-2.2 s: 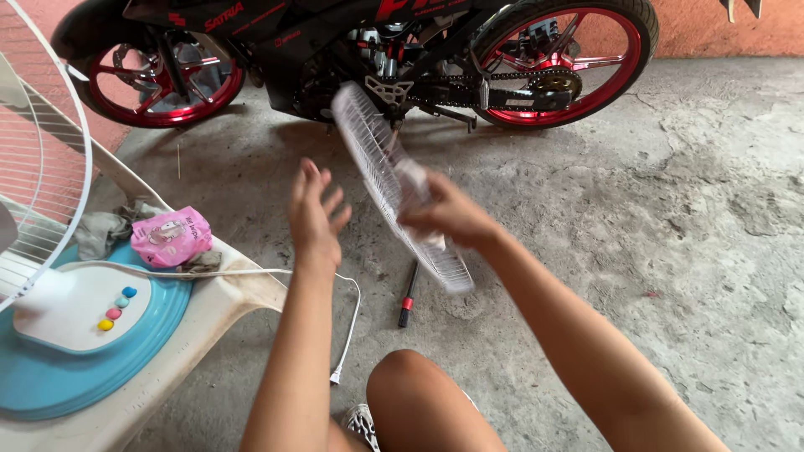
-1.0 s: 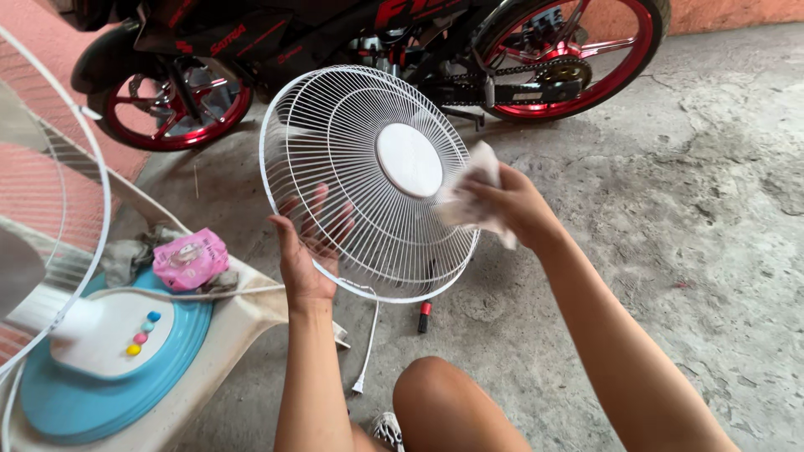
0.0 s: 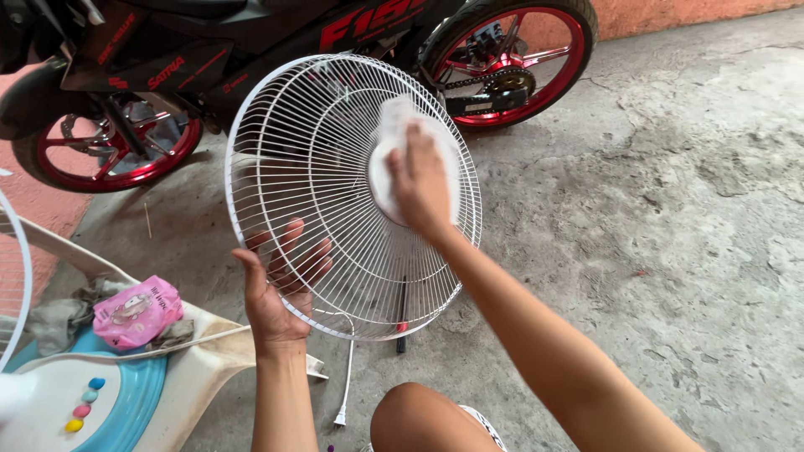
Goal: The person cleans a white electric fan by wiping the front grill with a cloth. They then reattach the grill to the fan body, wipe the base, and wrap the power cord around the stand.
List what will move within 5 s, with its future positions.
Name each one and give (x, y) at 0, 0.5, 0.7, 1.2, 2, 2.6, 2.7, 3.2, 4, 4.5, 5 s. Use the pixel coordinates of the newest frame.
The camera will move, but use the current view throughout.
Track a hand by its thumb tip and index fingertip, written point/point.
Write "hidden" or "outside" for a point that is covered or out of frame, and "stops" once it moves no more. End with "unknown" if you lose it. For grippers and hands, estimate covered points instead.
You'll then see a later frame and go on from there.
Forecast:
white wire front fan grill: (354, 196) (360, 192) (358, 187) (322, 182) (320, 184) (143, 307) (84, 350) outside outside outside outside
white wiping cloth: (408, 144) (332, 176) (308, 224) (410, 210) (208, 130) (128, 113) (35, 162) outside (169, 204) (112, 178) (132, 174)
left hand: (238, 252)/(274, 225) (240, 250)/(276, 220) (240, 254)/(277, 219) (208, 254)/(236, 229) (176, 222)/(213, 200) outside outside unknown
right hand: (394, 153)/(411, 127) (319, 198)/(330, 141) (272, 281)/(259, 228) (401, 227)/(417, 190) (214, 228)/(146, 179) outside/(89, 85) outside outside (115, 184)/(119, 132) (19, 89)/(2, 94) (78, 94)/(50, 103)

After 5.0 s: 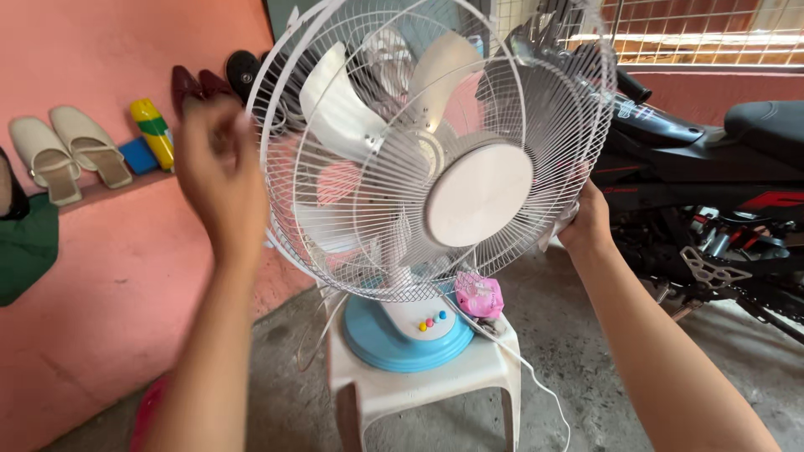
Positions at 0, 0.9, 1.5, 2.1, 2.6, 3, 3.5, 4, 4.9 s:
white wire front fan grill: (442, 153) (409, 156) (389, 145) (400, 158) (400, 160) (403, 150) (401, 158) (403, 160) (406, 168)
white wiping cloth: (560, 223) (534, 254) (511, 283) (506, 257) (499, 260) (508, 256) (550, 127) (544, 129) (539, 127)
left hand: (243, 119)/(234, 118) (257, 184)/(287, 220) (197, 165)/(239, 181) (220, 138)/(251, 164) (228, 140)/(248, 174) (236, 133)/(244, 141) (240, 133)/(245, 141) (325, 135)/(251, 91) (359, 109)/(261, 37)
right hand: (582, 167)/(560, 164) (544, 229)/(549, 219) (533, 238)/(514, 251) (508, 225)/(506, 221) (504, 233)/(502, 228) (513, 229)/(520, 219) (532, 57)/(534, 51) (519, 59)/(522, 60) (515, 60)/(516, 66)

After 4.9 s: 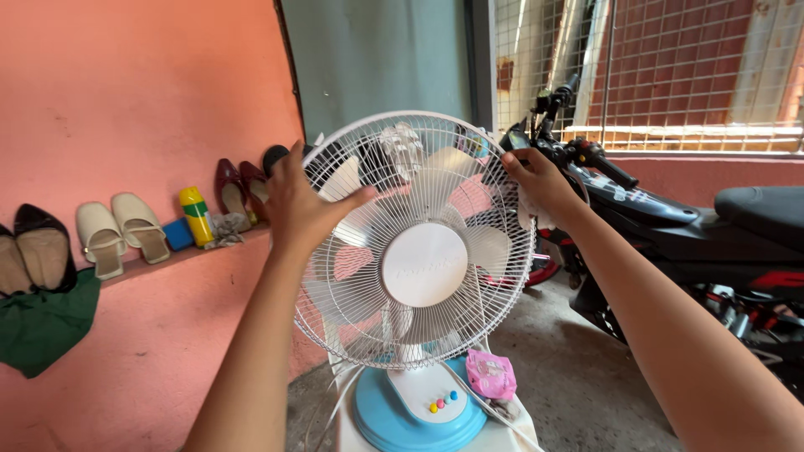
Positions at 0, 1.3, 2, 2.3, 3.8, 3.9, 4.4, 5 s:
left hand: (375, 197)/(297, 144) (380, 210)/(313, 139) (371, 198)/(323, 138) (365, 194)/(323, 136) (374, 248)/(320, 135) (366, 250)/(323, 131) (356, 245)/(322, 131) (362, 242)/(323, 136)
right hand: (505, 156)/(507, 159) (386, 189)/(391, 119) (388, 187)/(392, 112) (388, 186)/(392, 111) (424, 199)/(381, 110) (424, 197)/(385, 110) (419, 194)/(383, 110) (427, 190)/(387, 110)

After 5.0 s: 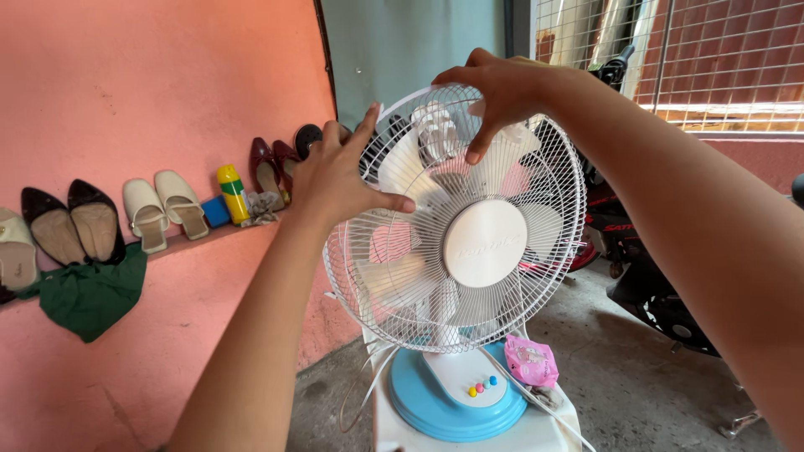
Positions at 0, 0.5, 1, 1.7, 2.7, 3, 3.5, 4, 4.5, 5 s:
white wiping cloth: hidden (525, 133) (542, 143) (539, 141) (589, 234) (589, 244) (592, 246) (593, 252) (591, 252) (581, 251)
left hand: (412, 222)/(373, 110) (397, 314)/(334, 302) (423, 310)/(322, 292) (416, 312)/(330, 283) (314, 256)/(328, 246) (290, 246)/(330, 243) (280, 229)/(348, 219) (314, 218)/(342, 216) (290, 232)/(343, 220) (291, 230)/(343, 213)
right hand: (480, 169)/(439, 83) (491, 162)/(461, 67) (497, 174)/(494, 69) (496, 168)/(491, 68) (592, 190)/(584, 198) (589, 201)/(574, 209) (587, 199)/(576, 208) (579, 220)/(583, 205) (563, 227)/(580, 206) (560, 225)/(577, 205)

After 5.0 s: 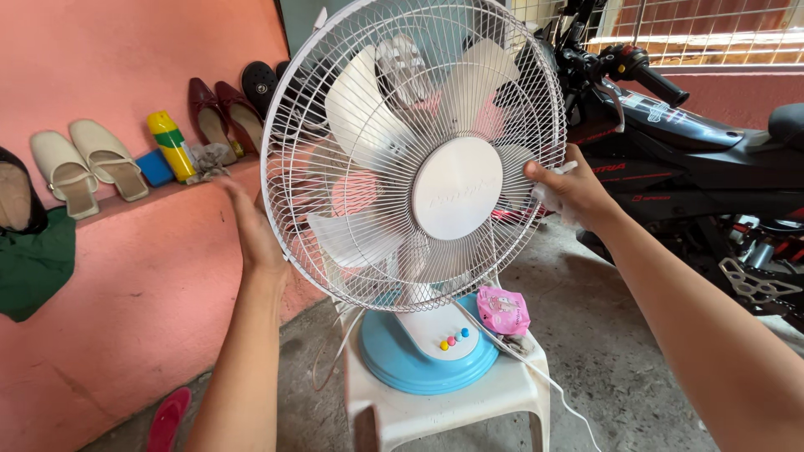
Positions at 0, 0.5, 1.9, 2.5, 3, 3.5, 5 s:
white wire front fan grill: (421, 156) (419, 155) (414, 154) (415, 148) (411, 146) (407, 149) (384, 155)
white wiping cloth: (553, 195) (553, 185) hidden hidden hidden hidden (532, 274)
white electric fan with blue base: (417, 239) (412, 237) (403, 236) (404, 231) (404, 229) (402, 232) (401, 236)
left hand: (218, 184)/(288, 162) (307, 204)/(300, 169) (219, 192)/(308, 168) (227, 185)/(310, 167) (223, 190)/(307, 178) (228, 189)/(301, 180) (479, 292)/(445, 307)
right hand: (531, 167)/(550, 145) (527, 165)/(584, 118) (358, 205)/(278, 119) (359, 204)/(281, 114) (347, 208)/(273, 121) (341, 211)/(267, 120) (528, 236)/(534, 225)

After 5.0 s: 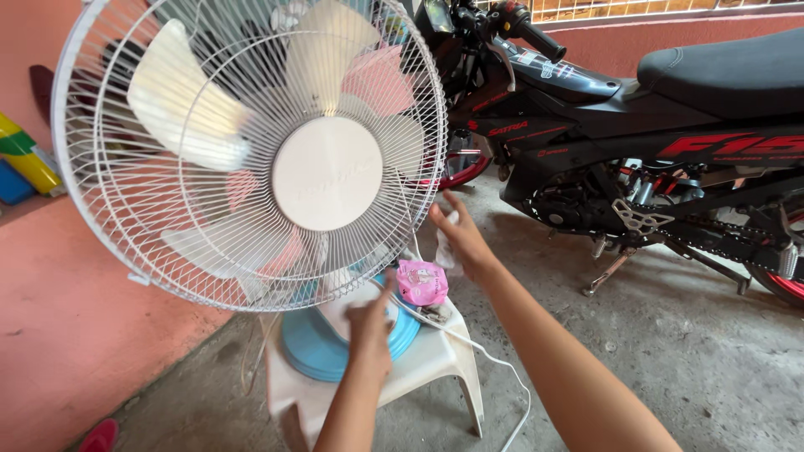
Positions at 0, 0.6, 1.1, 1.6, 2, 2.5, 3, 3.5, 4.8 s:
white wire front fan grill: (270, 148) (267, 148) (272, 149) (266, 144) (264, 147) (266, 151) (284, 153) (279, 155) (293, 160)
white wiping cloth: (446, 246) (438, 214) (440, 209) (435, 210) (455, 203) (445, 201) (446, 202) (433, 194) hidden
left hand: (392, 276)/(366, 295) (444, 95)/(435, 24) unknown
right hand: (433, 210)/(443, 197) (408, 212)/(443, 173) (411, 209)/(448, 170) (412, 208)/(442, 174) (451, 158)/(443, 161) (434, 145)/(416, 166) (438, 138)/(403, 162) (430, 136)/(397, 153) (373, 101)/outside

